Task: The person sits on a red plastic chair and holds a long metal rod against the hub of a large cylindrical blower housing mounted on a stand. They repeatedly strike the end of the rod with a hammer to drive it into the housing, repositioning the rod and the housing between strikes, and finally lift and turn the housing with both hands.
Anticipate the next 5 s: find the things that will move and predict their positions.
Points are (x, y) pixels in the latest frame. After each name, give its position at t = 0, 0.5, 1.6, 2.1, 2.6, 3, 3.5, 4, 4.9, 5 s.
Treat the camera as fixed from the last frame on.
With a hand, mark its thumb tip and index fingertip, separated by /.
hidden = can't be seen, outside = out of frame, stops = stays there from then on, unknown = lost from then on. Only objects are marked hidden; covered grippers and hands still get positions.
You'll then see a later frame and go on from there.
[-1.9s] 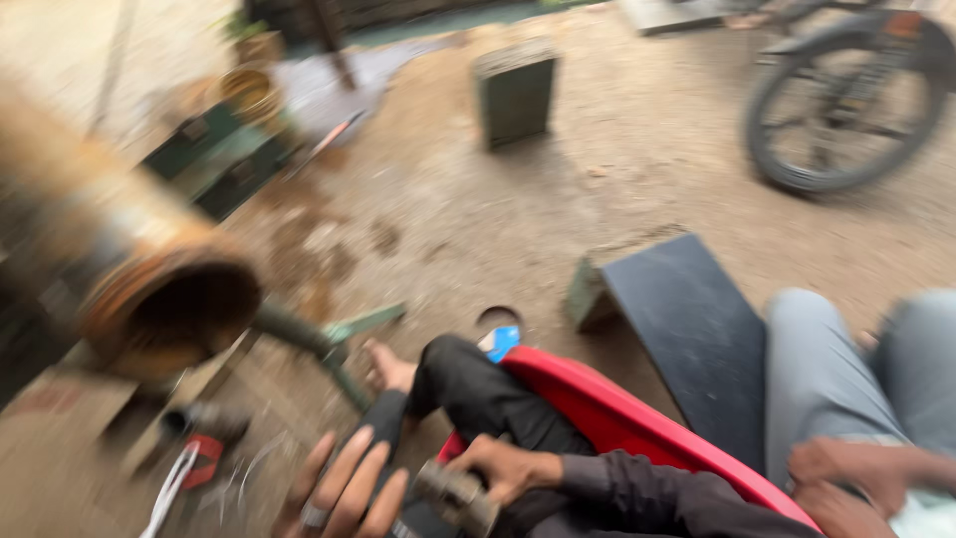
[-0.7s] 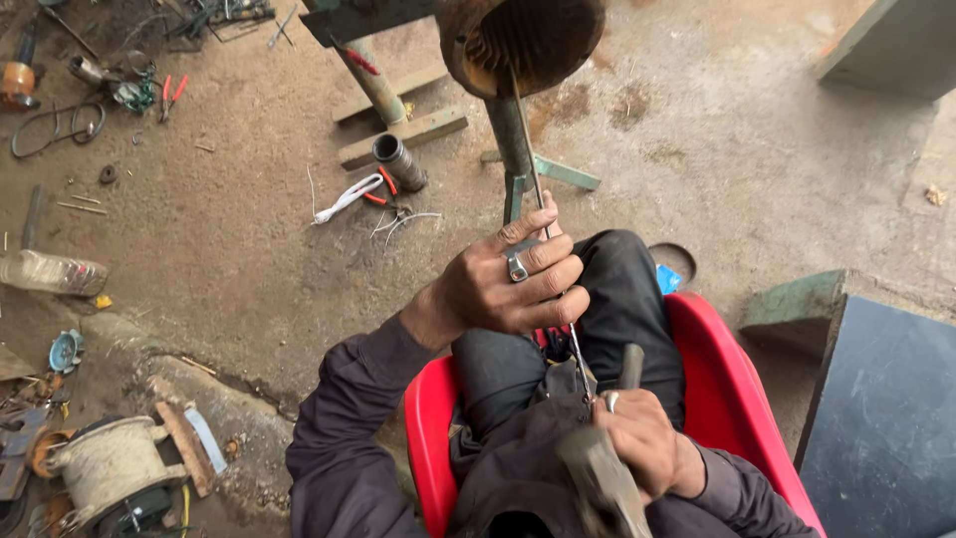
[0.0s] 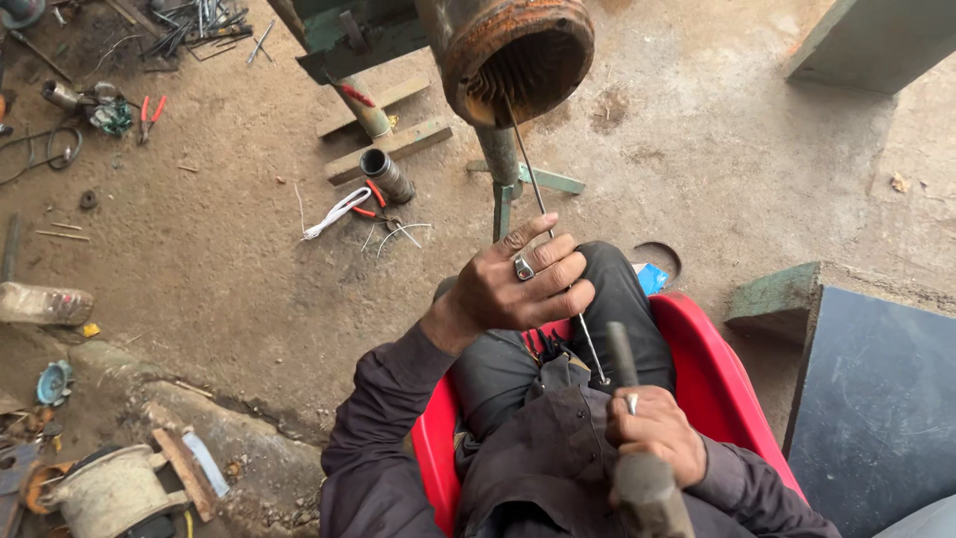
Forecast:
long thin metal rod: (554, 239) (550, 225) (537, 206) (537, 192) (537, 190) (538, 184) (539, 173) (529, 169) (558, 163) (557, 162)
heavy steel hammer: (645, 475) (623, 441) (629, 446) (622, 427) (627, 411) (614, 398) (603, 342) (576, 300) (604, 256) (612, 272)
left hand: (585, 285)/(583, 284) (578, 257)/(577, 258) (563, 228)/(560, 220) (559, 250)/(581, 239) (557, 240)/(569, 233) (556, 227)/(567, 222) (562, 205)/(570, 198) (545, 196)/(547, 171) (543, 176)/(566, 151) (546, 171)/(567, 138)
right hand: (601, 429)/(607, 407) (613, 437)/(612, 403) (625, 424)/(616, 390) (622, 420)/(613, 391) (610, 396)/(603, 359) (597, 373)/(596, 354) (579, 336)/(579, 308) (571, 321)/(573, 291) (594, 267)/(600, 244) (585, 276)/(592, 261)

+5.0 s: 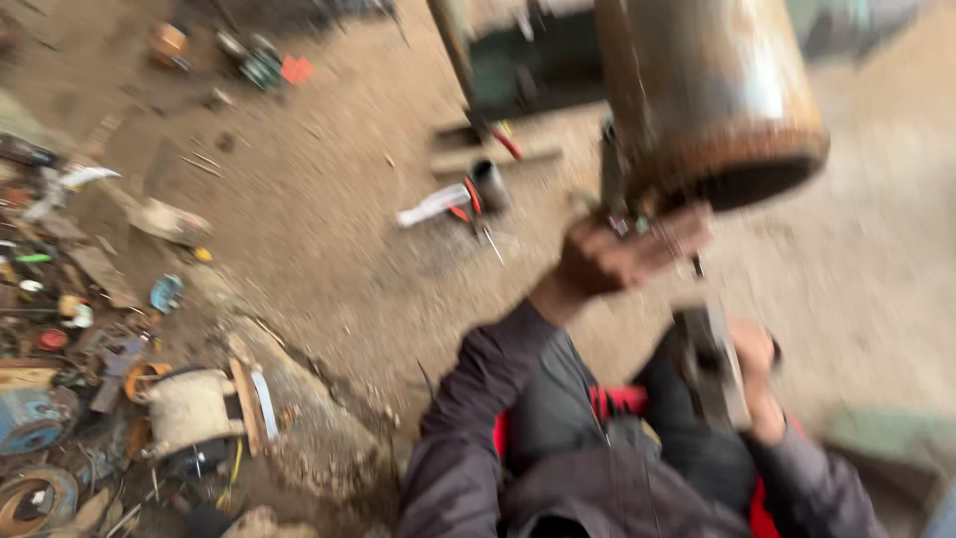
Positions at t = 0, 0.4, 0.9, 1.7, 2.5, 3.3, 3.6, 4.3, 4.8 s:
long thin metal rod: (692, 247) (721, 256) (717, 252) (672, 284) (656, 389) (641, 409) (648, 397) (646, 389) (647, 377)
heavy steel hammer: (711, 365) (742, 367) (770, 356) (773, 361) (760, 376) outside outside outside outside
left hand: (676, 252)/(711, 226) (692, 251)/(728, 242) (689, 243)/(727, 234) (693, 356)/(706, 351) outside (652, 529)/outside outside (662, 531)/outside (662, 528)/(676, 515)
right hand: (678, 358)/(691, 346) (683, 343)/(699, 348) (721, 335)/(723, 343) (721, 317)/(719, 334) (708, 336)/(716, 340) outside outside outside outside

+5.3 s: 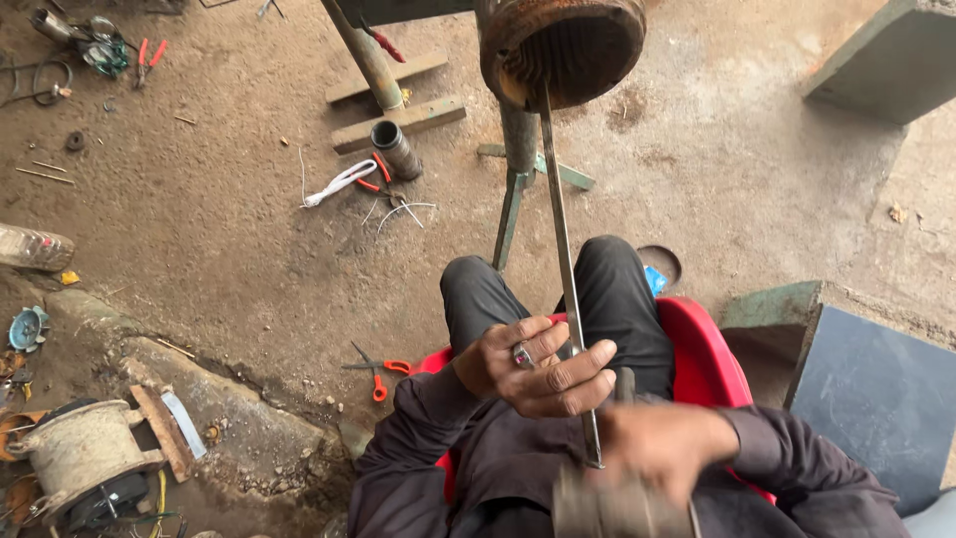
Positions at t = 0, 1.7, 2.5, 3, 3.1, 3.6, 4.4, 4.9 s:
long thin metal rod: (568, 276) (557, 212) (553, 185) (558, 187) (559, 185) (562, 185) (574, 162) (573, 160)
heavy steel hammer: (621, 498) (628, 417) (576, 347) (595, 379) (585, 362) (595, 378) (634, 336) (628, 325)
left hand: (597, 382)/(606, 366) (559, 247)/(569, 233) (587, 235)/(576, 198) (590, 226)/(577, 187) (589, 222)/(579, 183) (590, 197)/(580, 159) (602, 161)/(591, 123) (591, 151)/(594, 122)
right hand: (630, 522)/(619, 488) (598, 413)/(591, 386) (562, 350)/(566, 322) (564, 355)/(565, 324) (567, 358)/(566, 320) (551, 342)/(576, 316) (582, 303)/(599, 292) (576, 274)/(598, 283)

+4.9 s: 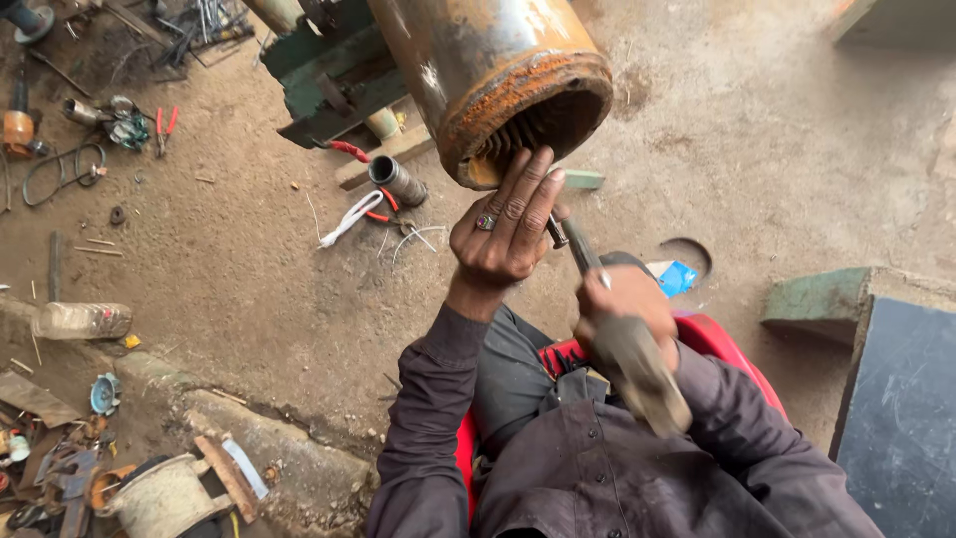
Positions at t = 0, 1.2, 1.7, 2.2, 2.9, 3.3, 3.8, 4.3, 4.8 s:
long thin metal rod: (544, 209) hidden (543, 343) (525, 377) (529, 373) (518, 378) (525, 361) (548, 342) (574, 344)
heavy steel hammer: (635, 366) (648, 307) (629, 290) (597, 307) (588, 318) (591, 322) (595, 325) (670, 482) (740, 521)
left hand: (564, 195)/(558, 169) (485, 198)/(500, 183) (570, 480)/(572, 481) (604, 507)/(583, 471) (579, 529)/(573, 532) (574, 537)/outside (581, 525)/(572, 523) (616, 533)/(589, 452) (652, 482)/(606, 425)
right hand: (573, 316)/(598, 322) (604, 289)/(623, 294) (590, 287)/(612, 295) (565, 308)/(569, 295) (564, 324)/(562, 304) (566, 328)/(562, 309) (570, 327)/(568, 310) (722, 504)/(708, 485) (721, 516)/(724, 495)

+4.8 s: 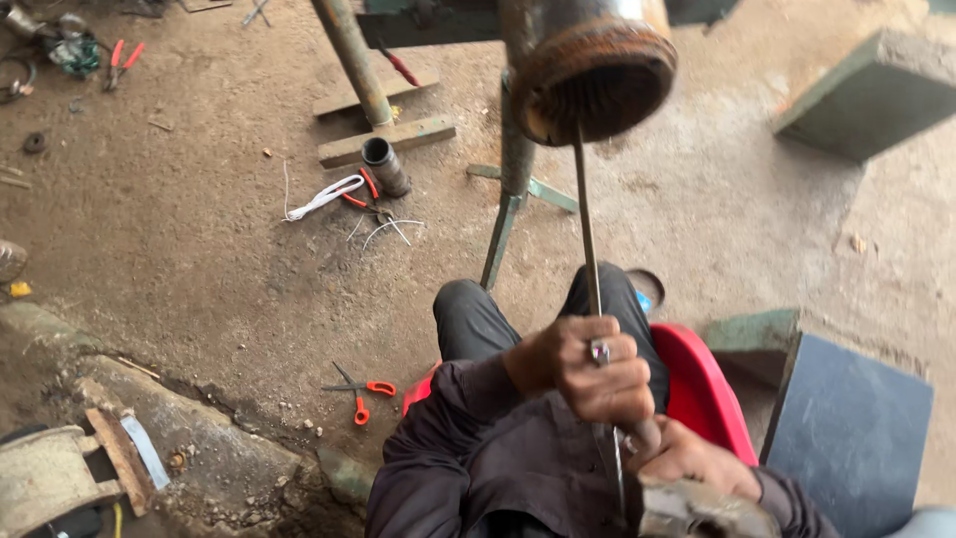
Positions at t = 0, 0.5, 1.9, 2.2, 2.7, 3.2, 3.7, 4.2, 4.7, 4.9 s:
long thin metal rod: (597, 314) (659, 291) (611, 291) (628, 275) (622, 261) (624, 246) (622, 245) (611, 236) (608, 228) (601, 232)
heavy steel hammer: (699, 508) (884, 488) (734, 488) (741, 510) (708, 500) (671, 428) (668, 419) (679, 451) (646, 404) (653, 455)
left hand: (664, 440)/(618, 392) (723, 381)/(706, 364) (659, 374)/(630, 360) (675, 320)/(651, 319) (667, 295)/(646, 296) (676, 283)/(650, 284) (670, 268)/(647, 269) (658, 263)/(638, 263) (657, 256)/(633, 259) (650, 262)/(620, 273)
right hand: (687, 501)/(682, 488) (835, 505)/(823, 484) (684, 498)/(689, 463) (688, 522)/(698, 485) (639, 461)/(661, 445) (624, 387)/(641, 394) (633, 376)/(645, 376) (631, 384)/(646, 399) (616, 388)/(628, 387) (600, 375)/(617, 378)

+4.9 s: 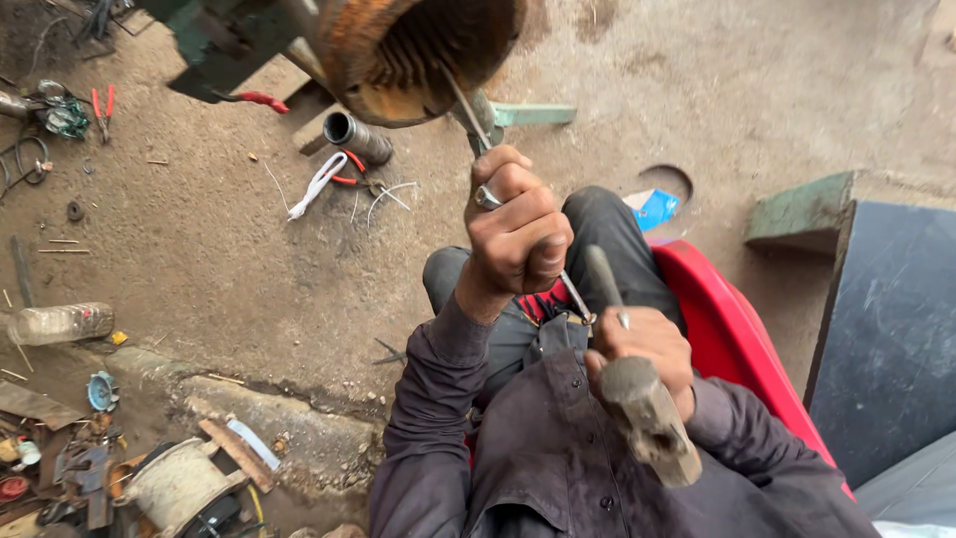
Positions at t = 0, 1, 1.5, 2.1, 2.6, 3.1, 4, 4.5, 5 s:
long thin metal rod: (515, 199) (501, 186) (490, 181) (496, 180) (496, 182) (499, 175) (482, 162) (491, 141) (491, 141)
heavy steel hammer: (645, 411) (603, 379) (636, 392) (627, 365) (586, 351) (580, 330) (585, 330) (578, 374) (574, 270)
left hand: (570, 225)/(557, 233) (545, 208)/(533, 221) (513, 192)/(516, 207) (513, 170)/(522, 187) (506, 166)/(523, 186) (509, 166)/(524, 188) (498, 207)/(502, 168) (471, 142)/(456, 128) (470, 133)/(459, 146)
right hand: (579, 335)/(598, 334) (564, 349)/(587, 342) (566, 330)/(598, 340) (564, 313)/(594, 318) (544, 329)/(559, 303) (533, 307)/(544, 288) (536, 291)/(556, 289) (527, 315)/(558, 320) (546, 271)/(556, 263)

